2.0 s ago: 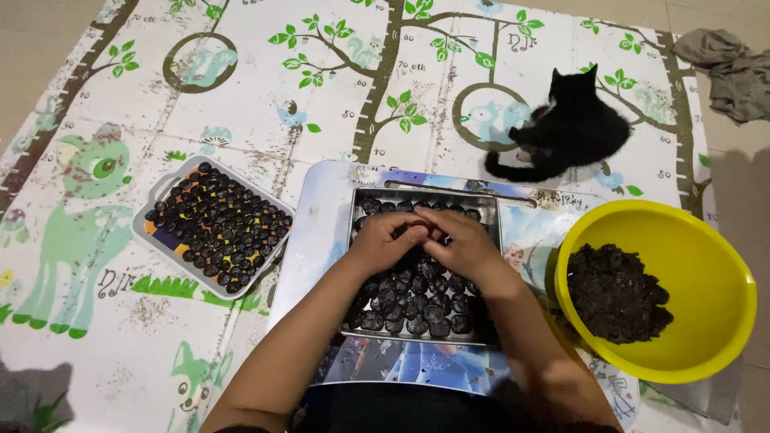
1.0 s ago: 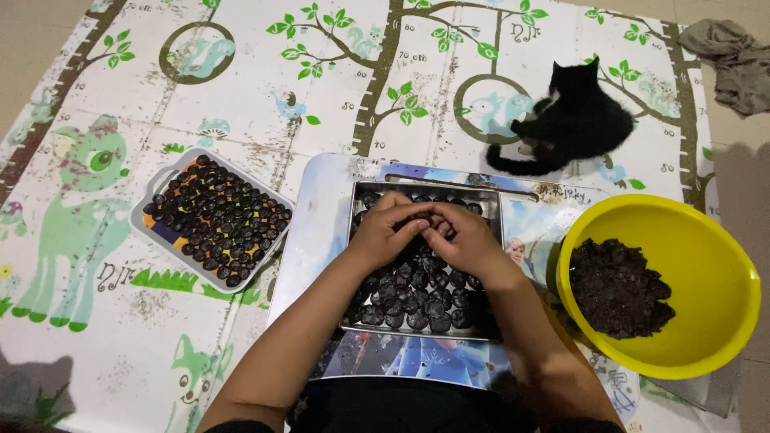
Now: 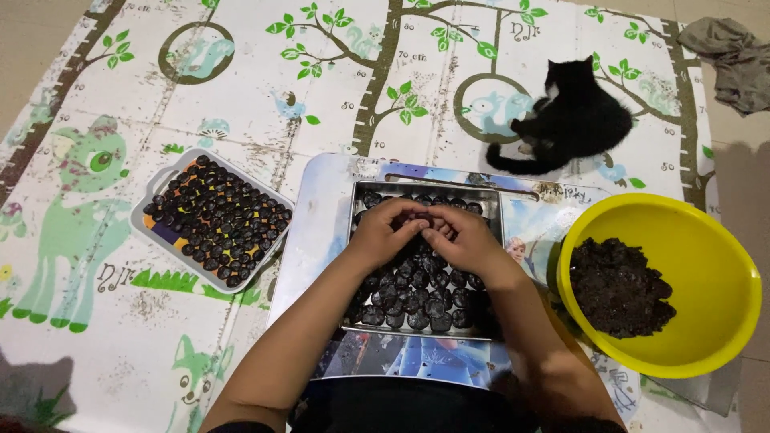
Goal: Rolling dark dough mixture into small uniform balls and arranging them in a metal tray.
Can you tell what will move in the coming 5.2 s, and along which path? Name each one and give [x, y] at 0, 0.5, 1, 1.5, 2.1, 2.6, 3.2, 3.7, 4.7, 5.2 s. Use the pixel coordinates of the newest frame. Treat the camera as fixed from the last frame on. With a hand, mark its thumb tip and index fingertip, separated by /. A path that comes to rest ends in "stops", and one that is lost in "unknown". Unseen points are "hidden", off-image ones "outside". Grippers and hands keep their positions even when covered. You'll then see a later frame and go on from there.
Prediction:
right hand: [425, 234]/[423, 213] [428, 232]/[427, 223] [426, 233]/[432, 241] [429, 232]/[435, 242] [429, 226]/[428, 223] [426, 228]/[430, 232] [437, 213]/[438, 226] [438, 213]/[438, 234] [424, 228]/[439, 243] [427, 234]/[437, 240]

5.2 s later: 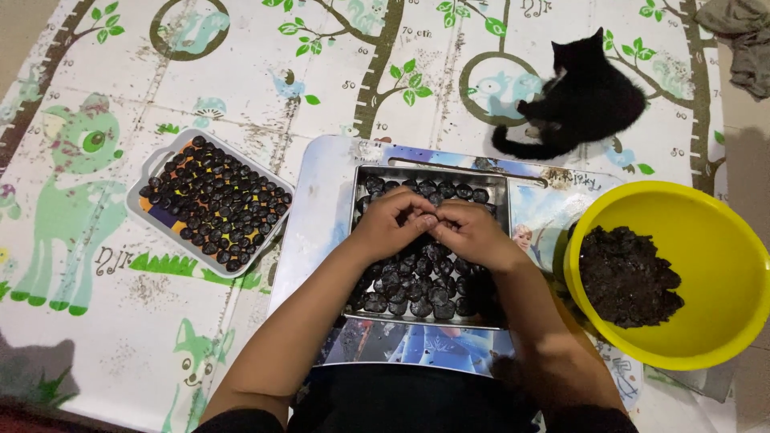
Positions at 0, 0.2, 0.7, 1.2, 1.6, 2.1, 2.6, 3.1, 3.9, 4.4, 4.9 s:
small dark dough ball: [434, 216] [432, 220] [439, 211] [456, 164] [457, 162] [456, 169] stops
left hand: [431, 220]/[430, 212] [428, 217]/[427, 215] [432, 216]/[435, 206] [452, 167]/[456, 151] [452, 168]/[450, 160] [450, 168]/[448, 165] [454, 175]/[450, 169] [454, 179]/[451, 170] [452, 167]/[450, 165] [452, 168]/[446, 168] [451, 170]/[445, 169]
right hand: [430, 227]/[440, 234] [424, 234]/[439, 230] [437, 218]/[440, 225] [467, 168]/[463, 160] [465, 166]/[461, 157] [464, 173]/[459, 169] [469, 172]/[467, 165] [466, 176]/[464, 170] [456, 186]/[453, 158] stops

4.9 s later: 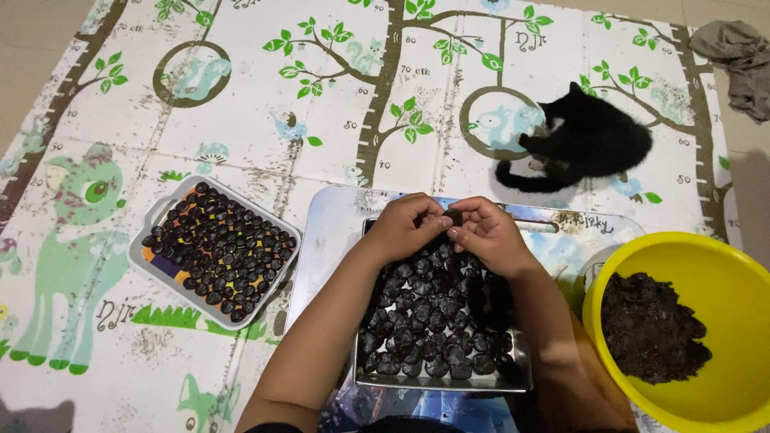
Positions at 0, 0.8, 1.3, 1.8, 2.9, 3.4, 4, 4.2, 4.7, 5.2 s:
left hand: [445, 223]/[439, 221] [447, 225]/[438, 226] [446, 221]/[442, 222] [447, 222]/[441, 222] [444, 216]/[448, 208] [448, 221]/[448, 208] [443, 219]/[438, 211] [440, 216]/[441, 200] [440, 212]/[446, 195] [441, 216]/[445, 202]
right hand: [451, 233]/[452, 206] [455, 234]/[453, 210] [452, 233]/[452, 209] [452, 233]/[451, 212] [455, 228]/[457, 204] [458, 224]/[459, 207] [465, 216]/[470, 200] [467, 213]/[471, 201] [465, 214]/[466, 197] [466, 215]/[463, 202]

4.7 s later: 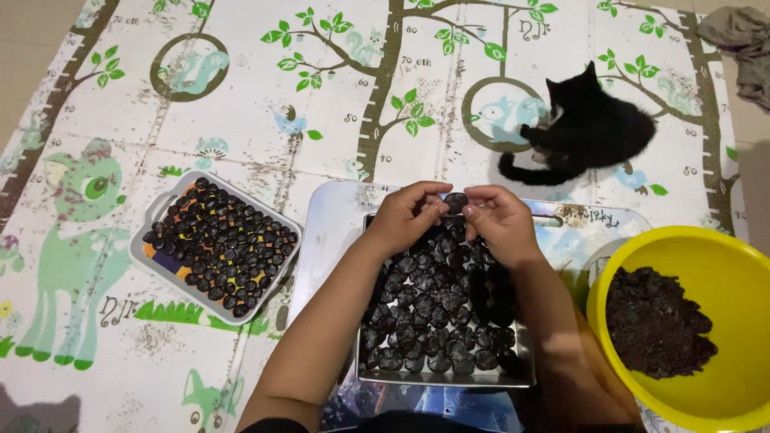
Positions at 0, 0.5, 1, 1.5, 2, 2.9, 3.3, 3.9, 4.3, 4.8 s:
left hand: [443, 208]/[448, 190] [443, 211]/[447, 197] [449, 216]/[451, 196] [445, 215]/[449, 198] [447, 213]/[453, 194] [447, 215]/[452, 199] [449, 216]/[456, 194] [445, 215]/[445, 205] stops
right hand: [468, 210]/[469, 192] [469, 211]/[466, 197] [471, 206]/[470, 183] [470, 207]/[467, 194] [466, 216]/[464, 198] [463, 212]/[467, 194] [464, 214]/[468, 200] [463, 217]/[464, 202] stops

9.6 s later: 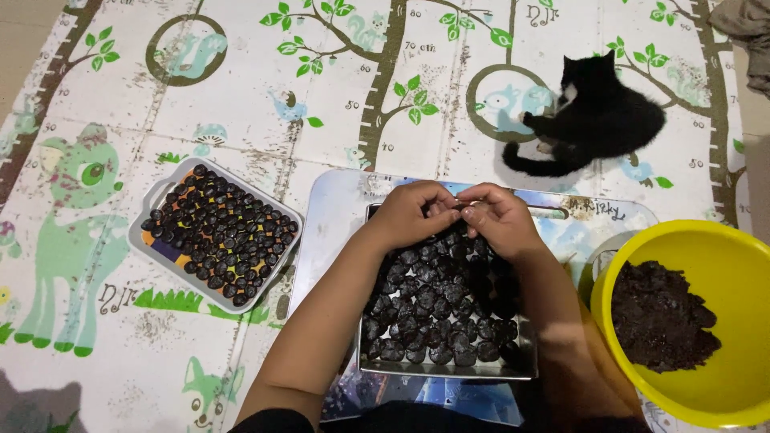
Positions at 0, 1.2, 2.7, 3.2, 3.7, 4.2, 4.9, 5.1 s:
small dark dough ball: [461, 208] [445, 231] hidden hidden hidden hidden hidden hidden
left hand: [454, 218]/[449, 209] [441, 80]/[462, 104] [440, 141]/[454, 162] [448, 176]/[451, 187] [458, 188]/[456, 193] [457, 192]/[457, 197] stops
right hand: [467, 212]/[464, 199] [451, 246]/[449, 224] [659, 287]/[679, 235] [657, 307]/[668, 266] [695, 327]/[706, 296] [691, 333]/[710, 314] [688, 333]/[699, 311] [691, 336]/[703, 318]

